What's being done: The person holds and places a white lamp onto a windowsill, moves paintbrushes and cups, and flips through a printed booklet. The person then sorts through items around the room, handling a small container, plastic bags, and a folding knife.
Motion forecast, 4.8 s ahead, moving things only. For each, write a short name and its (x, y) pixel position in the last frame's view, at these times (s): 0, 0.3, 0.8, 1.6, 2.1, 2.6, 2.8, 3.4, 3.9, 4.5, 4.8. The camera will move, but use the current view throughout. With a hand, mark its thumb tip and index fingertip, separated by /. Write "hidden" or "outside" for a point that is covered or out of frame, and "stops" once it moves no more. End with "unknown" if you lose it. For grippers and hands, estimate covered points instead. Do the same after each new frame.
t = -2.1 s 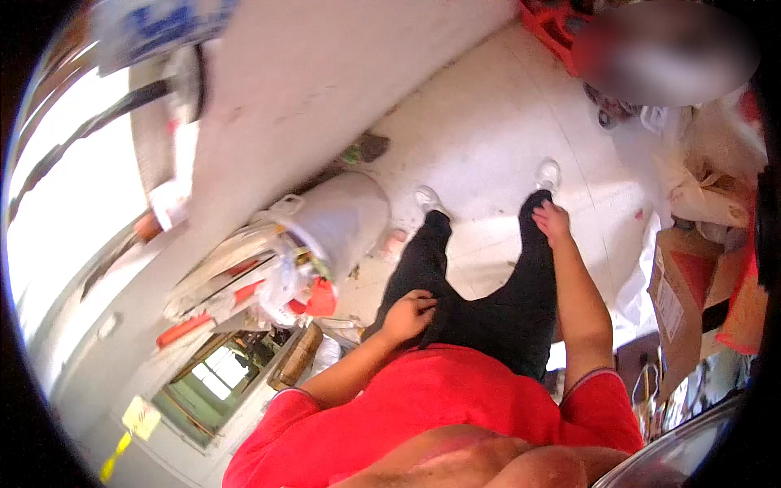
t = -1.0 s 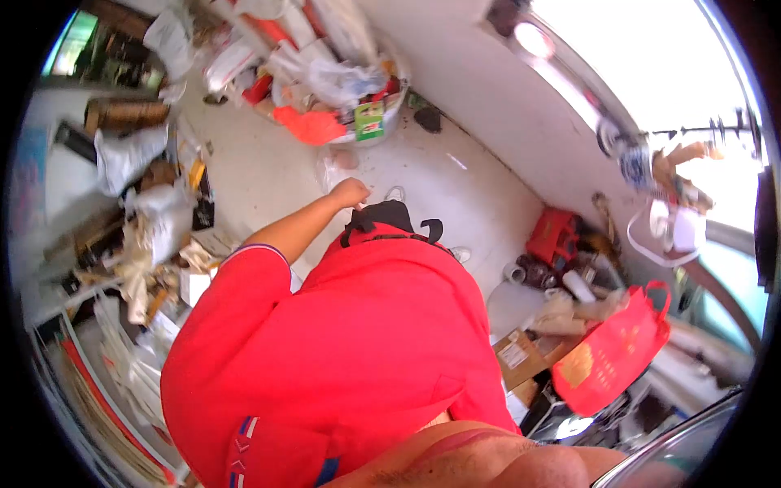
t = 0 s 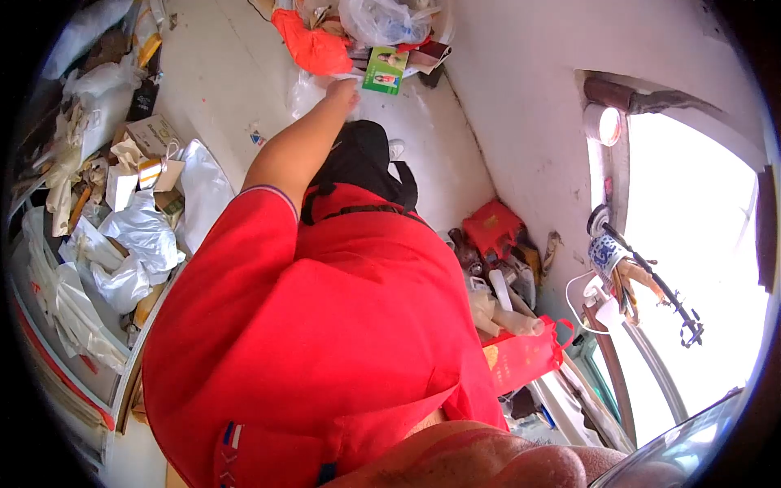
green photo booklet: (384, 71) (388, 70) (390, 75) (451, 17) (410, 23) (440, 26) (454, 19) (477, 56) (484, 107) (510, 295) (460, 401)
left hand: (357, 79)/(354, 86) (376, 74)/(374, 79) (360, 63)/(362, 69) outside/(433, 9) (403, 4)/(432, 21) outside/(437, 12) (410, 0)/outside (429, 16)/(430, 14) (436, 77)/(445, 79) (459, 163)/(460, 158) (474, 274)/(472, 267)
right hand: (451, 295)/(446, 292) (435, 278)/(429, 276) (442, 167)/(431, 162) (515, 62)/(481, 43) (465, 57)/(422, 54) (471, 60)/(434, 58) (489, 60)/(456, 48) (472, 74)/(471, 66) (483, 126)/(477, 123) (496, 299)/(485, 293) (453, 392)/(452, 389)

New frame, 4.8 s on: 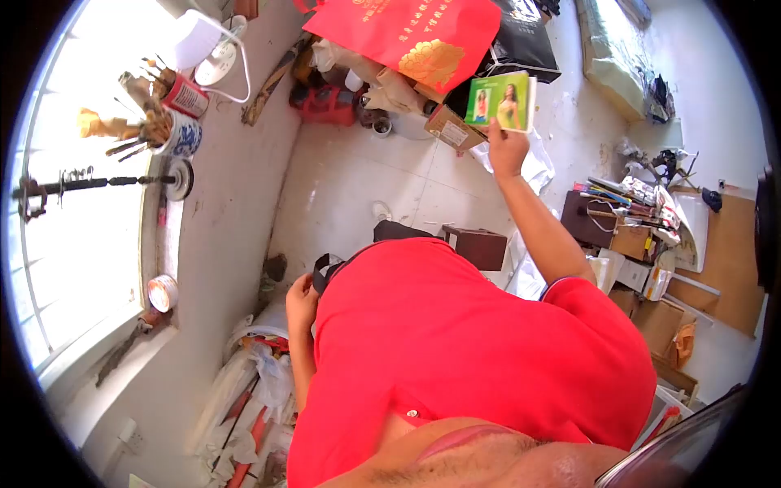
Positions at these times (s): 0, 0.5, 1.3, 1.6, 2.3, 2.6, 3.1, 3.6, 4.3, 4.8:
translucent white plastic bag with contents: (273, 376) (273, 376) (273, 376) (273, 373) (257, 392) (262, 389) (269, 399) (270, 402) (312, 325) (355, 253)
left hand: (316, 281)/(316, 275) (318, 270)/(317, 267) (316, 339)/(314, 339) (279, 387)/(287, 393) (248, 426)/(252, 422) (236, 458)/(236, 449) outside/(237, 468) (238, 485)/(227, 466) (277, 433)/(261, 396) (360, 286)/(352, 258)
right hand: (492, 122)/(490, 121) (478, 120)/(487, 112) (419, 202)/(421, 202) (387, 236)/(391, 233) (368, 299)/(372, 295) (282, 362)/(275, 349) (253, 372)/(248, 363) (266, 370)/(259, 360) (302, 361)/(288, 345) (380, 269)/(360, 256)

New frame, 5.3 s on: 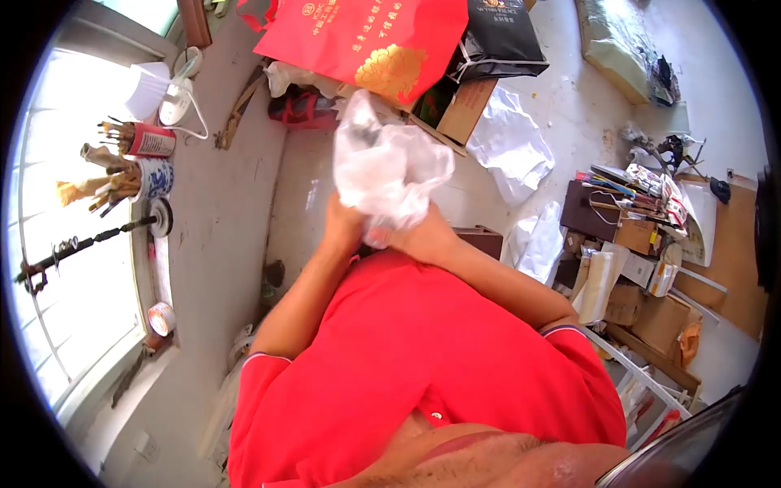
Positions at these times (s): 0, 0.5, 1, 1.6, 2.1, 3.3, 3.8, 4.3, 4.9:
translucent white plastic bag with contents: (384, 168) (448, 106) hidden hidden hidden hidden hidden hidden hidden
red tote bag with gold print: (366, 43) (366, 43) (366, 43) (366, 43) (366, 43) (362, 40) outside outside outside
left hand: (373, 194)/(373, 179) (403, 155)/(395, 139) (376, 160)/(370, 156) (384, 164)/(381, 165) (391, 167)/(387, 168) (379, 225)/(377, 227) (369, 212)/(365, 215) (367, 235)/(366, 237) (373, 261)/(373, 262)
right hand: (375, 234)/(383, 187) (451, 113)/(468, 113) (417, 76)/(432, 73) (418, 71)/(423, 66) (439, 123)/(434, 119) (417, 6)/(418, 1) outside (501, 23)/(494, 26) (446, 143)/(440, 145)

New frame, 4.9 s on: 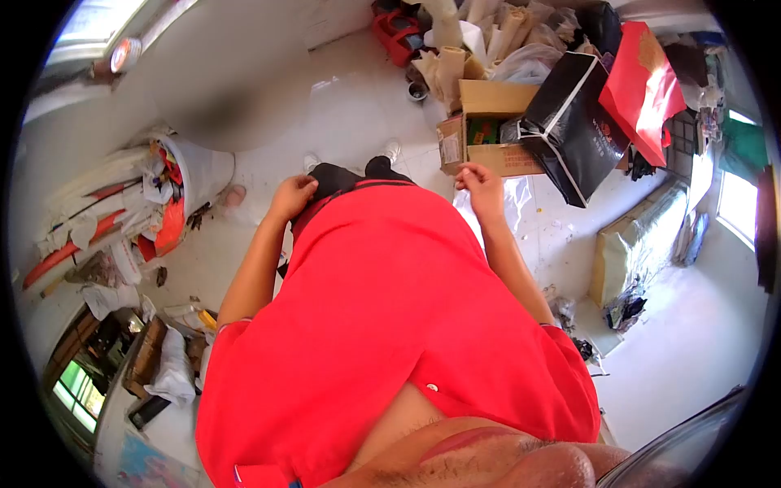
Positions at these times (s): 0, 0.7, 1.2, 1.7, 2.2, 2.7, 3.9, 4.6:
orange-red plastic bag: (168, 229) (168, 229) (168, 229) (168, 229) (168, 229) (168, 229) (145, 219) (104, 224)
left hand: (315, 183)/(313, 183) (219, 251)/(224, 249) (200, 253)/(205, 252) (155, 240)/(160, 239) (93, 206)/(93, 207) (80, 206)/(82, 204) (143, 230)/(144, 232) (100, 263)/(100, 262)
right hand: (466, 171)/(460, 168) (393, 243)/(398, 240) (308, 182)/(314, 183) (256, 130)/(263, 131) (186, 160)/(197, 159) (122, 186)/(131, 182) (182, 181)/(198, 178) (99, 221)/(104, 218)

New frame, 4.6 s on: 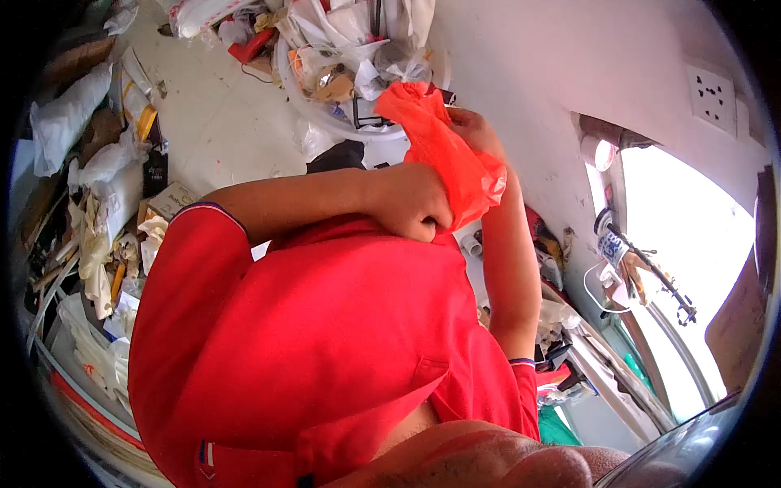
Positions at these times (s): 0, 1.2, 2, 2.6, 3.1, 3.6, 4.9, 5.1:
orange-red plastic bag: (445, 152) (497, 155) (438, 146) (404, 153) (292, 212) (249, 220) (287, 195) (276, 193)
orange-handled folding knife: hidden hidden (355, 104) (355, 104) (355, 104) (355, 104) (327, 75) (296, 65)
left hand: (425, 223)/(426, 221) (437, 148)/(429, 138) (378, 168)/(379, 128) (336, 128)/(343, 109) (281, 242)/(273, 236) (231, 242)/(238, 245) (268, 232)/(274, 232) (256, 227)/(263, 227)
right hand: (443, 125)/(433, 116) (575, 163)/(570, 154) (481, 169)/(479, 152) (480, 179)/(480, 151) (434, 198)/(435, 187) (392, 142)/(400, 130) (330, 65)/(327, 72) (304, 54)/(295, 61)

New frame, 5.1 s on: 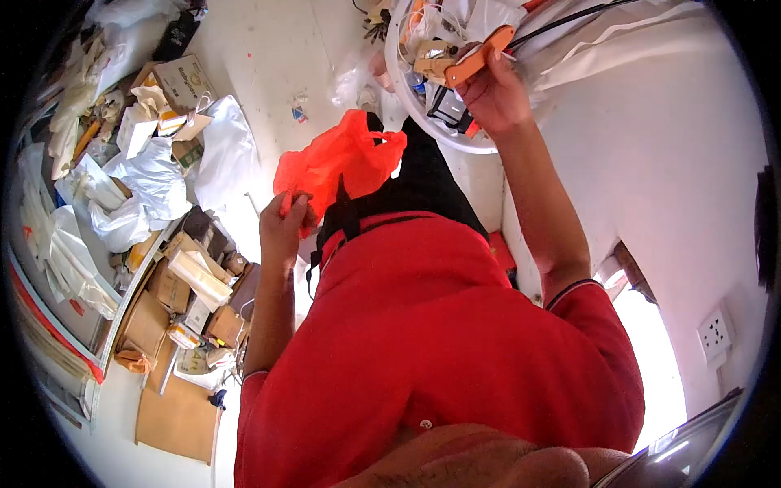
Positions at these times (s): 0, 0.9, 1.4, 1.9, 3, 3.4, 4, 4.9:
orange-red plastic bag: (338, 162) (265, 198) (288, 216) (238, 234) (264, 217) (285, 196) (356, 208) (473, 276)
orange-handled folding knife: (478, 56) (348, 244) (354, 235) (329, 260) (350, 178) (342, 177) (477, 211) (504, 279)
left hand: (302, 198)/(308, 199) (338, 256)/(329, 239) (278, 233)/(282, 238) (267, 250)/(279, 245) (217, 213)/(246, 219) (244, 207)/(268, 221) (307, 196)/(316, 208) (448, 272)/(444, 279)
right hand: (497, 53)/(476, 47) (345, 245)/(345, 220) (371, 223)/(366, 202) (344, 250)/(346, 234) (353, 188)/(360, 172) (345, 189)/(346, 173) (477, 217)/(476, 207) (506, 281)/(503, 278)

